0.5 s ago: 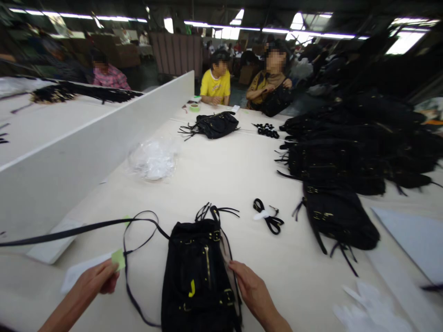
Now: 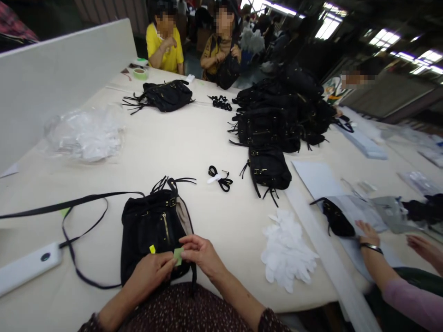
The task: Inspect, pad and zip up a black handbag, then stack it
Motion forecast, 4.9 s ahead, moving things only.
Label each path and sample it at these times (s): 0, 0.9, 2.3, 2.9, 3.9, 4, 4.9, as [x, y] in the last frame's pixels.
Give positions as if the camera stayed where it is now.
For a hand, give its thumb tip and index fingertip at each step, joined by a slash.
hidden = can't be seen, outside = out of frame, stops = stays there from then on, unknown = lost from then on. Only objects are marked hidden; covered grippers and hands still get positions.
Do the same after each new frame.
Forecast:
black handbag with beige lining and yellow tag: [154, 238] [161, 244] [153, 252] [152, 256] [159, 256] [160, 255] [155, 256]
small piece of green tape: [178, 255] hidden hidden [168, 241] hidden hidden hidden
left hand: [178, 256]/[173, 273] [184, 227]/[186, 232] [164, 227]/[164, 229] [151, 245]/[157, 243] [171, 234]/[168, 238] [173, 232]/[172, 235] [169, 245]/[167, 252]
right hand: [182, 254]/[180, 245] [193, 232]/[189, 232] [191, 230]/[189, 228] [172, 237]/[168, 235] [182, 234]/[174, 233] [185, 240]/[178, 236] [184, 253]/[181, 251]

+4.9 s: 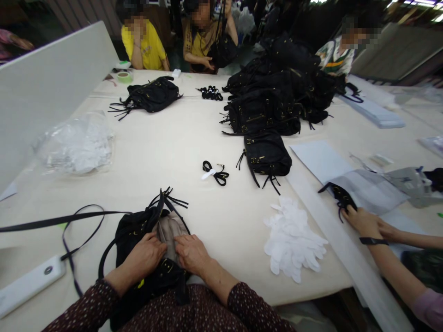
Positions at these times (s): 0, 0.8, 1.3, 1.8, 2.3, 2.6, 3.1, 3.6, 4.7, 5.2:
left hand: [162, 248]/[162, 255] [165, 246]/[164, 253] [169, 246]/[171, 252] [176, 239]/[180, 239] [179, 239]/[182, 240] [182, 241]/[181, 244] [179, 234]/[179, 239] [161, 213]/[163, 214] stops
right hand: [179, 254]/[177, 252] [173, 218]/[172, 215] [226, 218]/[224, 218] [219, 235]/[216, 235] [210, 238]/[208, 236] [191, 244]/[189, 242] [183, 236]/[180, 236] [174, 223]/[171, 225] [176, 221]/[175, 224] [177, 221]/[175, 223]

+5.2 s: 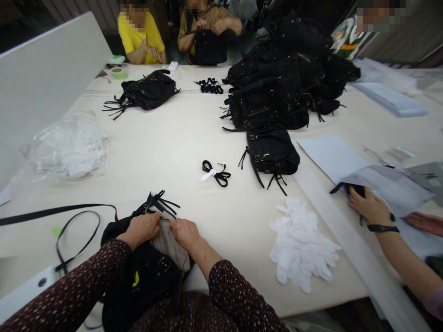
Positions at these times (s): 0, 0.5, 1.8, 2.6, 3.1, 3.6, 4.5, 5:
black handbag with beige lining and yellow tag: [146, 267] [146, 267] [149, 267] [147, 267] [146, 267] [144, 269] [144, 264] [143, 240]
left hand: [157, 223]/[157, 221] [159, 224]/[157, 224] [162, 223]/[161, 228] [160, 224]/[158, 229] [159, 224]/[158, 229] [157, 225]/[156, 230] [168, 220]/[167, 221] [152, 209]/[155, 209]
right hand: [175, 228]/[173, 229] [175, 227]/[173, 229] [172, 224]/[173, 227] [166, 223]/[168, 226] [163, 224]/[166, 227] [162, 224]/[164, 224] [163, 221]/[162, 220] [169, 220]/[166, 221]

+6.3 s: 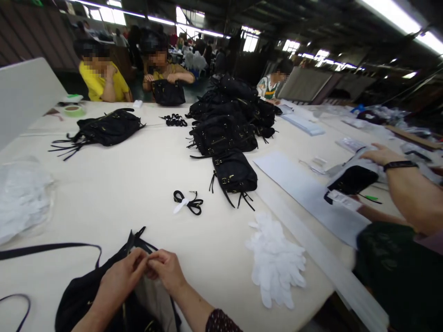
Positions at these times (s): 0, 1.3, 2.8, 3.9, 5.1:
black handbag with beige lining and yellow tag: [118, 295] [139, 268] outside outside [121, 319]
coiled black strap with white wrap: [187, 202] [179, 210] [98, 294] [99, 289] [99, 285]
left hand: [145, 257]/[145, 262] [181, 209]/[182, 211] [132, 284]/[132, 278] [134, 276]/[137, 275] [130, 265]/[131, 264]
right hand: [149, 261]/[146, 259] [157, 257]/[156, 259] [149, 276]/[145, 283] [144, 271]/[138, 276] [144, 267]/[144, 265]

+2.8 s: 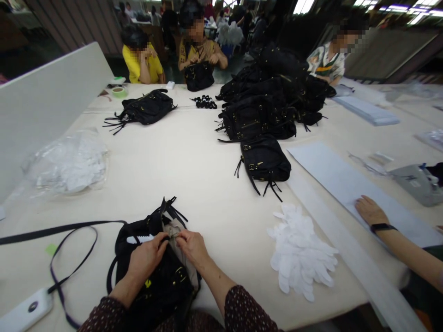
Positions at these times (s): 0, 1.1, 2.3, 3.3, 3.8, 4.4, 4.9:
black handbag with beige lining and yellow tag: [156, 272] [156, 272] [159, 263] [156, 262] [155, 263] stops
left hand: [166, 240]/[165, 236] [168, 234]/[170, 235] [166, 225]/[165, 225] [172, 227]/[173, 228] [173, 229]/[175, 233] [173, 230]/[173, 236] [172, 231]/[172, 237]
right hand: [179, 238]/[176, 242] [175, 233]/[170, 236] [176, 229]/[176, 229] [180, 228]/[179, 227] [180, 228]/[179, 227] [177, 230]/[176, 229] [177, 232]/[175, 231]

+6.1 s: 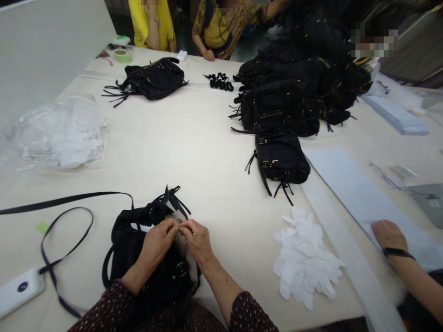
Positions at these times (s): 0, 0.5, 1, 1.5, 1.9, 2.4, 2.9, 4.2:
black handbag with beige lining and yellow tag: [155, 264] [154, 266] [149, 272] [150, 279] [149, 281] [143, 267] [140, 277] [146, 273]
coiled black strap with white wrap: [143, 228] [144, 230] [149, 230] [194, 232] [185, 229] [165, 255] hidden hidden
left hand: [177, 226]/[176, 234] [163, 239]/[167, 232] [161, 254]/[159, 236] [170, 251]/[168, 256] [171, 243]/[169, 239] [147, 249]/[139, 265] [144, 255]/[132, 273] [161, 215]/[158, 203]
right hand: [182, 227]/[179, 229] [196, 230]/[192, 226] [165, 246]/[168, 226] [189, 234]/[188, 229] [186, 241]/[185, 231] [174, 266]/[174, 257] [153, 267]/[154, 269] [187, 239]/[179, 236]

